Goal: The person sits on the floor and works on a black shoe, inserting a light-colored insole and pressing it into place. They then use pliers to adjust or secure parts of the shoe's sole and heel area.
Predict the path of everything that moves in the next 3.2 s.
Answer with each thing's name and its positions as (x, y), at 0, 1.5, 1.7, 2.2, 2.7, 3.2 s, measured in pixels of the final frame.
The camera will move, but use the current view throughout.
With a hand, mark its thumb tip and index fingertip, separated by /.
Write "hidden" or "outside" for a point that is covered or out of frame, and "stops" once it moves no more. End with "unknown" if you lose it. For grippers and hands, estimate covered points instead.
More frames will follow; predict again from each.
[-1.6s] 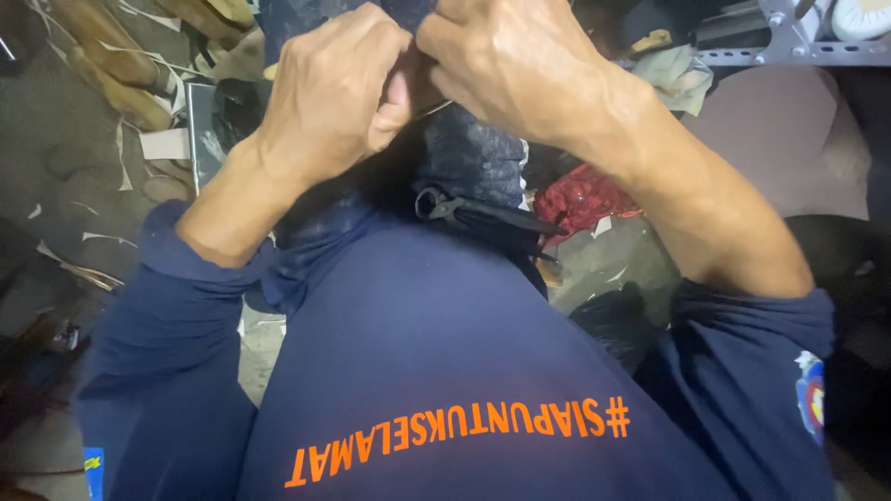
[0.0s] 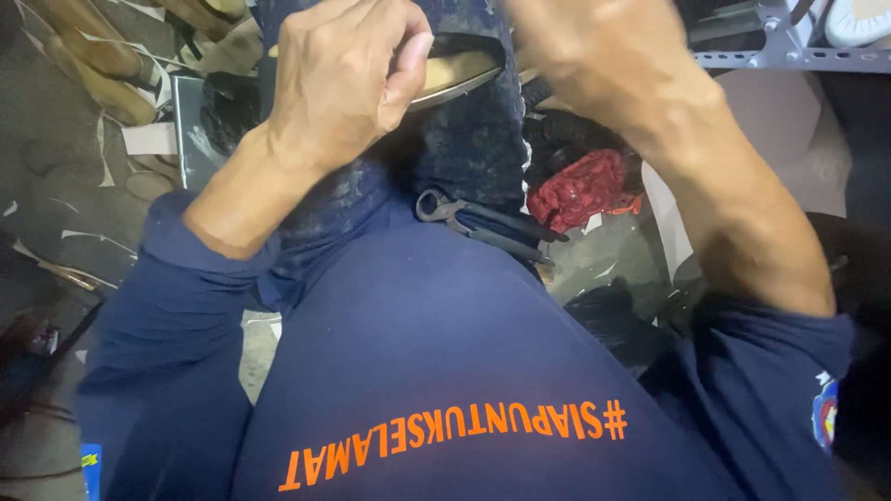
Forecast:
black strap shoe on a wooden last: (397, 70) (356, 113) (359, 114) (371, 124) (376, 126) (369, 70)
dark metal pliers: (483, 223) (511, 224) (487, 216) (489, 205) (500, 208) (484, 143)
left hand: (407, 33)/(405, 55) (397, 125)/(406, 153) (408, 138)/(413, 155) (437, 169)/(435, 157) (407, 117)/(430, 94) (417, 101)/(423, 39)

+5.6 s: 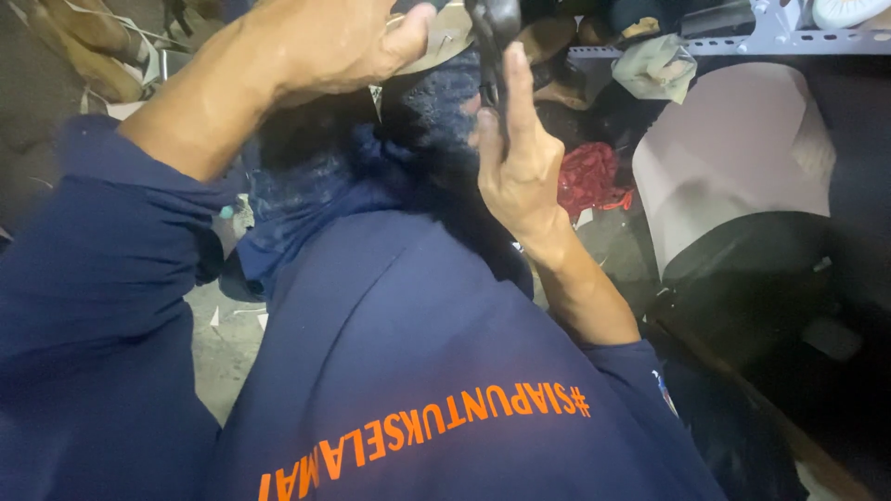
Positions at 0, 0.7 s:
dark metal pliers: (494, 56) (462, 41)
left hand: (426, 31)/(385, 29) (405, 40)/outside

